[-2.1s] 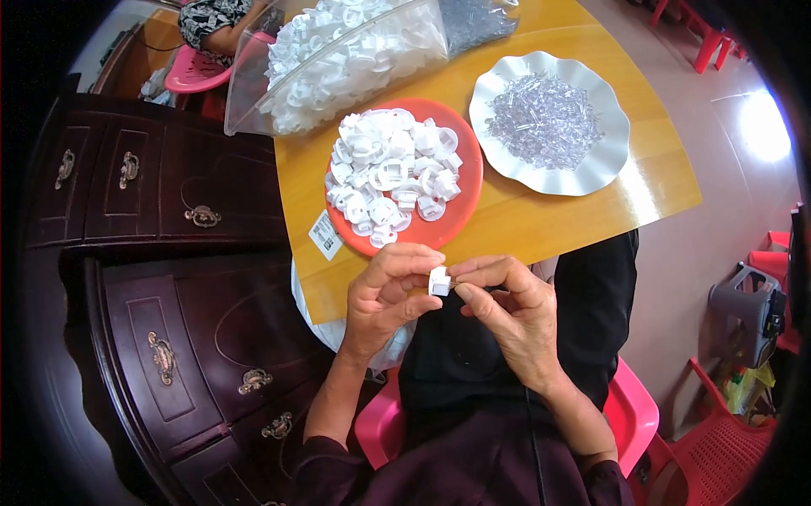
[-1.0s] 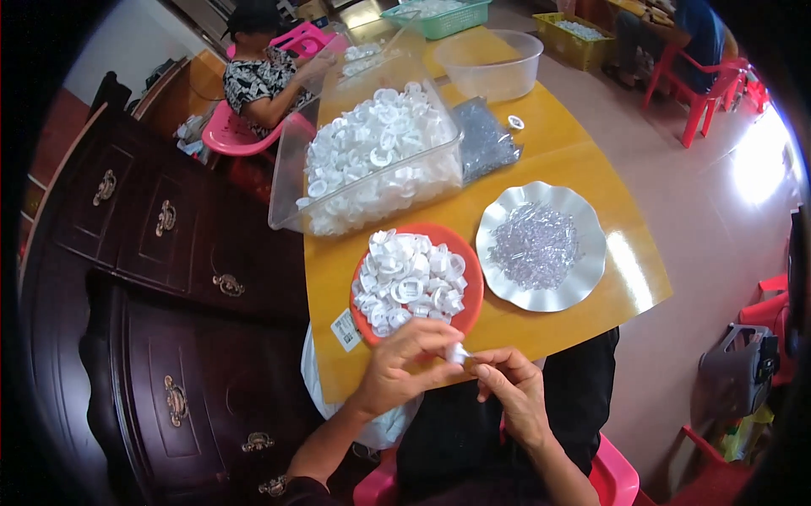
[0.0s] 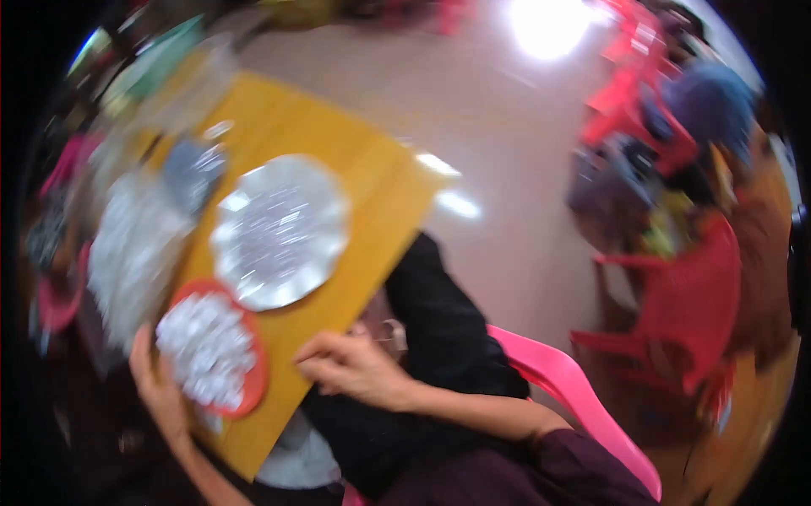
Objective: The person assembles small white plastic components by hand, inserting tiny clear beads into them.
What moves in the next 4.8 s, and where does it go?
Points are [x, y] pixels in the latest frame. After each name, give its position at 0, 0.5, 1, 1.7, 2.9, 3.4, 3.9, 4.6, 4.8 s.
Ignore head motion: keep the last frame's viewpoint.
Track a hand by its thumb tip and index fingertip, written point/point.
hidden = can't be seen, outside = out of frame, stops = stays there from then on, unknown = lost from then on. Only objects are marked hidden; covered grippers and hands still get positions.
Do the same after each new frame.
small white plastic component: hidden hidden hidden hidden [258, 340] [248, 390] [237, 411] [280, 417] [266, 410]
left hand: [163, 357]/[148, 330] [173, 348]/[164, 310] [177, 340]/[170, 313] [181, 346]/[170, 321] [214, 386]/[191, 360] [260, 404]/[235, 373] [240, 426]/[229, 393] [283, 433]/[268, 402] [275, 428]/[259, 396]
right hand: [307, 366]/[300, 361] [238, 377]/[234, 358] [250, 375]/[246, 353] [258, 362]/[251, 348] [267, 351]/[262, 329] [263, 398]/[248, 377] [322, 194]/[292, 177] [251, 141]/[220, 140] [238, 151]/[211, 154]

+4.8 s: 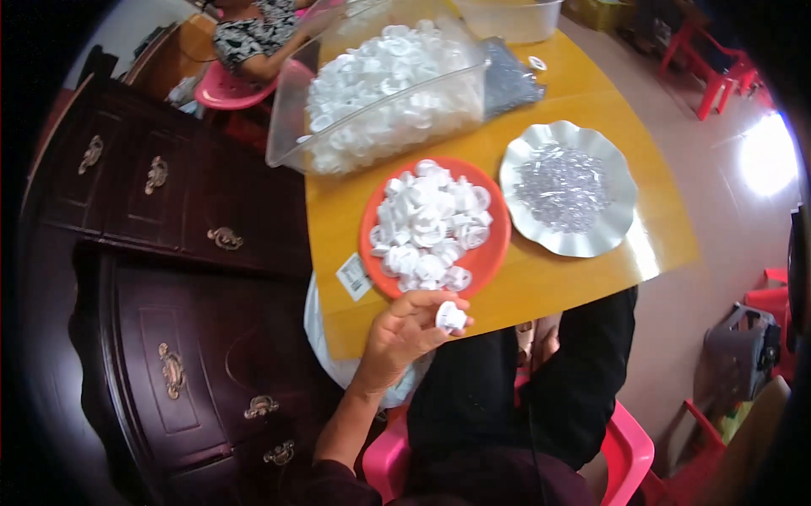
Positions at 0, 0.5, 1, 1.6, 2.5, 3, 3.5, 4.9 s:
small white plastic component: [451, 318] [473, 331] [496, 340] [556, 285] [549, 319] [534, 326] [483, 309] [474, 297]
tiny clear plastic bead: hidden hidden hidden hidden [586, 199] [586, 187] [542, 217] [492, 306]
left hand: [447, 338]/[454, 301] [467, 347]/[475, 313] [487, 353]/[501, 318] [552, 299]/[559, 270] [543, 334]/[551, 299] [527, 340]/[536, 307] [482, 330]/[482, 289] [466, 311]/[467, 273]
right hand: [681, 146]/[633, 112] [693, 112]/[631, 87] [531, 216]/[530, 168] [548, 215]/[549, 195] [592, 209]/[594, 201] [599, 194]/[592, 184] [558, 219]/[544, 209] [501, 313]/[501, 300]

